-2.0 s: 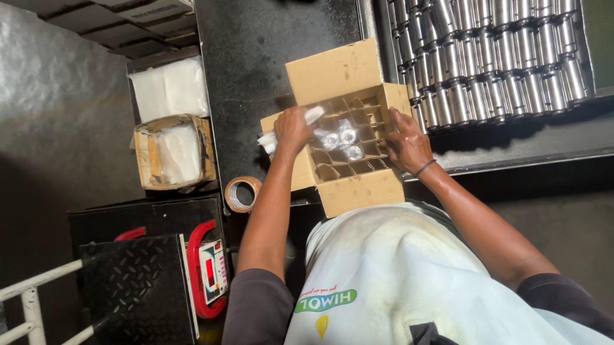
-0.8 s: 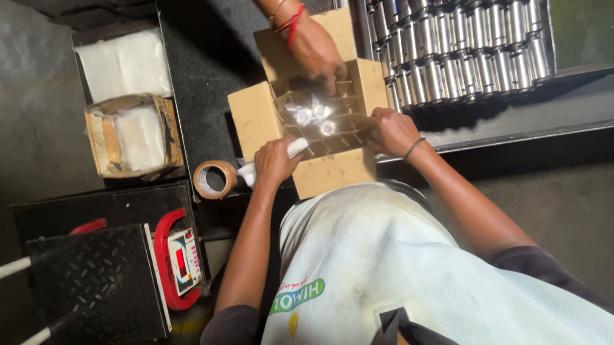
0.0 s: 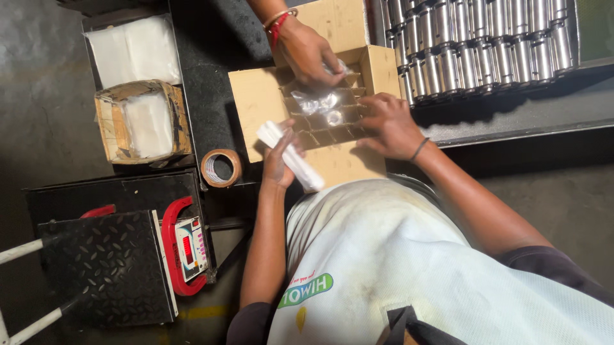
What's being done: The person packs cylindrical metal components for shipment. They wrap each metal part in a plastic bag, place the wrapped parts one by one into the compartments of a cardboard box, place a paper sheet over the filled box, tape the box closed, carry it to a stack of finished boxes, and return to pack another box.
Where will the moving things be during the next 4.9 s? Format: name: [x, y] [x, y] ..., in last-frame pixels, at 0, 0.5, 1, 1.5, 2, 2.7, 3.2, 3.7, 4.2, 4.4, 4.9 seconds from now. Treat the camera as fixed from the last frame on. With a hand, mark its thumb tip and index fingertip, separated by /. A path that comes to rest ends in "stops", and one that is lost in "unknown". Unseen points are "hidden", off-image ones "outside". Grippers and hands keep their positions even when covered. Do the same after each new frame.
cardboard box with dividers: [324, 107] [314, 102] [314, 102] [314, 102] [314, 102] [314, 102] [304, 76] [311, 96] [313, 107] [311, 107] [312, 102]
folded bundle of plastic bags: [291, 156] [325, 152] [329, 134] [333, 118] [299, 156] [287, 156] [263, 141] [264, 157] [269, 168] [268, 166] [314, 150]
steel cylinder: hidden hidden hidden [413, 82] [317, 158] [259, 142] [286, 130] stops
clear plastic bag: hidden [345, 142] [379, 127] [358, 98] [306, 149] [259, 142] [286, 130] stops
left hand: [293, 133]/[295, 124] [316, 129]/[323, 118] [353, 136]/[347, 126] [347, 110]/[340, 100] [307, 129]/[312, 127] [297, 136]/[281, 122] [287, 126]/[261, 106] [290, 145]/[267, 126] [293, 157]/[269, 139] [286, 152]/[266, 138] [313, 130]/[315, 113]
right hand: [362, 147]/[362, 131] [340, 128]/[344, 122] [370, 140]/[366, 111] [422, 91]/[414, 107] [361, 138]/[351, 126] [318, 135]/[321, 122] [349, 137]/[346, 103] [355, 145]/[349, 129] [341, 143]/[350, 144] [345, 146]/[350, 146] [335, 115]/[337, 116]

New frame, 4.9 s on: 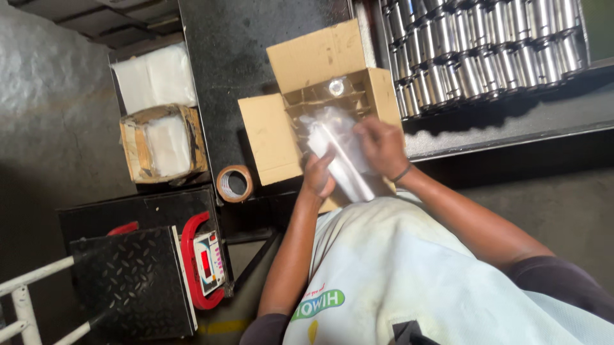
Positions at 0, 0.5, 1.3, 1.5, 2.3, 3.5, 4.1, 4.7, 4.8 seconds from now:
folded bundle of plastic bags: [336, 165] [314, 154] [328, 168] [296, 192] [328, 141] [313, 178] [297, 167] stops
steel cylinder: hidden hidden [362, 150] [329, 150] hidden hidden [317, 165] stops
steel cylinder: hidden hidden hidden hidden hidden [383, 155] [349, 163] [351, 164] [346, 166]
clear plastic bag: [347, 144] [350, 143] [358, 156] [323, 151] hidden hidden [317, 165] stops
clear plastic bag: hidden hidden hidden hidden [346, 146] [362, 148] [348, 163] stops
left hand: [334, 146]/[336, 129] [340, 142]/[334, 132] [327, 143]/[334, 134] [283, 164]/[291, 173] [344, 144]/[339, 143] [317, 149]/[321, 151] [306, 161]/[297, 163] stops
right hand: [355, 131]/[358, 131] [394, 132]/[406, 107] [365, 147]/[355, 140] [335, 157]/[326, 150] [358, 150]/[358, 134] [369, 160]/[370, 139] [365, 164]/[352, 152] [359, 166]/[359, 151] [350, 169]/[356, 152]

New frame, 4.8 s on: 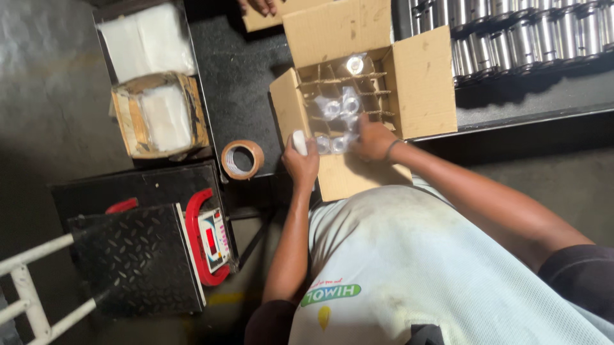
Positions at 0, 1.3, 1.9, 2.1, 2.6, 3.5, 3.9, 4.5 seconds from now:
cardboard box with dividers: [346, 103] [354, 93] [349, 94] [354, 92] stops
folded bundle of plastic bags: [299, 146] [304, 153] [317, 147] [326, 149] [346, 132] [339, 107] [365, 126] [323, 143]
steel cylinder: [355, 142] [364, 130] stops
steel cylinder: hidden hidden hidden hidden hidden [450, 24] [397, 109] [392, 120]
clear plastic bag: [354, 141] [364, 130] stops
clear plastic bag: hidden hidden hidden hidden [364, 109] [370, 102] [381, 112] [383, 123]
left hand: [312, 137]/[305, 138] [317, 133]/[310, 136] [314, 120]/[312, 118] [322, 126]/[328, 121] [341, 106]/[348, 98] [358, 100]/[349, 104] [382, 108]/[384, 107] [338, 128]/[335, 133]
right hand: [357, 145]/[363, 128] [398, 158]/[397, 133] [379, 125]/[388, 123] [380, 123]/[390, 120] [364, 93]/[365, 97] [458, 26]/[449, 54] [400, 117]/[389, 107] [382, 129]/[390, 114]

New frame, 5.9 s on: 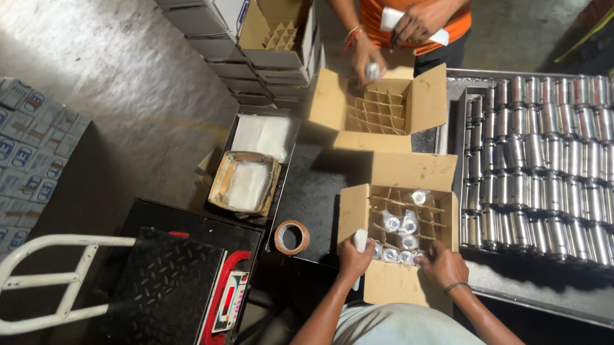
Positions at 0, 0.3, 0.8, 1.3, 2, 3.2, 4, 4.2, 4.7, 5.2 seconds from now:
folded bundle of plastic bags: [359, 251] [368, 252] [392, 247] [393, 245] [387, 250] [373, 253] [375, 251] [366, 254] [360, 265] [309, 321]
clear plastic bag: hidden hidden hidden hidden [441, 239] [421, 225] [420, 249] [414, 245] [396, 236] [315, 323]
left hand: [372, 239]/[367, 239] [377, 227]/[376, 225] [395, 232]/[390, 208] [400, 220]/[404, 235] [395, 234]/[402, 228] [379, 230]/[388, 226] [397, 233]/[396, 233] [382, 230]/[382, 230] [386, 247]/[376, 247] [309, 317]/[303, 321]
right hand: [414, 261]/[430, 259] [419, 249]/[427, 241] [400, 266]/[391, 258] [406, 262]/[397, 244] [455, 231]/[448, 234] [433, 248]/[440, 250] [460, 229]/[458, 233] [445, 231]/[446, 239] [418, 243]/[410, 239] [424, 250]/[425, 245]

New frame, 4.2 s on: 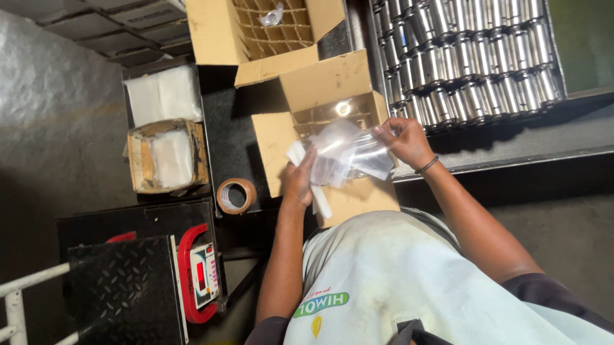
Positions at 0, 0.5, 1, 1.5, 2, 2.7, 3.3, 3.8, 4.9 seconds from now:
folded bundle of plastic bags: [309, 179] [310, 192] [288, 255] [313, 224] [295, 206] [329, 181] [332, 180] [329, 185] [333, 188]
clear plastic bag: [350, 153] [333, 151] [293, 255] hidden hidden hidden hidden hidden hidden
clear plastic bag: hidden hidden hidden hidden hidden [362, 135] [346, 159] [346, 162] [350, 172]
left hand: [315, 151]/[318, 150] [327, 166]/[319, 169] [286, 253]/[282, 257] [294, 197]/[296, 197] [291, 188]/[294, 181] [318, 164]/[322, 151] [321, 168]/[320, 156] [328, 170]/[321, 159] [328, 175]/[322, 166]
right hand: [373, 130]/[377, 137] [354, 150]/[346, 149] [362, 155]/[362, 150] [370, 162]/[369, 158] [342, 167]/[341, 162] [376, 128]/[370, 127] [346, 157]/[344, 152] [354, 155]/[349, 154] [347, 170]/[345, 178]

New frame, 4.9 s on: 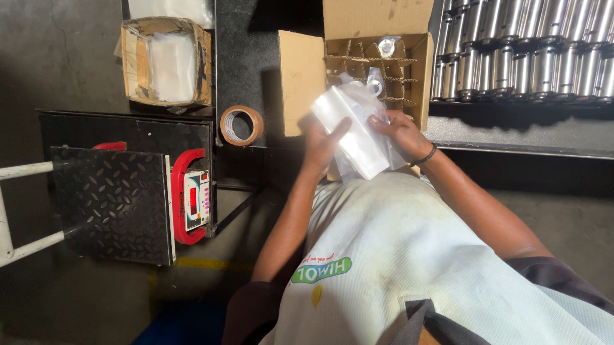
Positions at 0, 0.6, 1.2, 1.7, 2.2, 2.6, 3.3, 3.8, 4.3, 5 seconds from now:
folded bundle of plastic bags: [349, 136] [325, 136] [327, 133] [345, 128] [375, 128] [361, 101] [330, 96] [388, 116] [316, 148] [360, 130]
steel cylinder: hidden hidden hidden hidden hidden [546, 12] [515, 16] [393, 103] [337, 112] hidden
clear plastic bag: [372, 123] [369, 122] outside hidden hidden hidden hidden hidden hidden hidden
clear plastic bag: hidden hidden hidden [394, 99] [394, 121] [399, 89] [356, 81] [364, 91] [338, 112] hidden
left hand: [348, 121]/[342, 109] [329, 118]/[320, 107] [325, 114]/[329, 105] [344, 113]/[349, 105] [398, 122]/[394, 118] [384, 111]/[378, 108] [343, 94]/[339, 88] [393, 109]/[393, 101] [311, 124]/[315, 120] [353, 105]/[363, 90]
right hand: [369, 119]/[363, 128] [377, 124]/[369, 116] [385, 5]/outside [409, 84]/[405, 90] [405, 134]/[401, 98] [425, 109]/[431, 60] [469, 42]/[505, 28] [406, 121]/[399, 98] [341, 126]/[327, 95] [391, 85]/[390, 85]

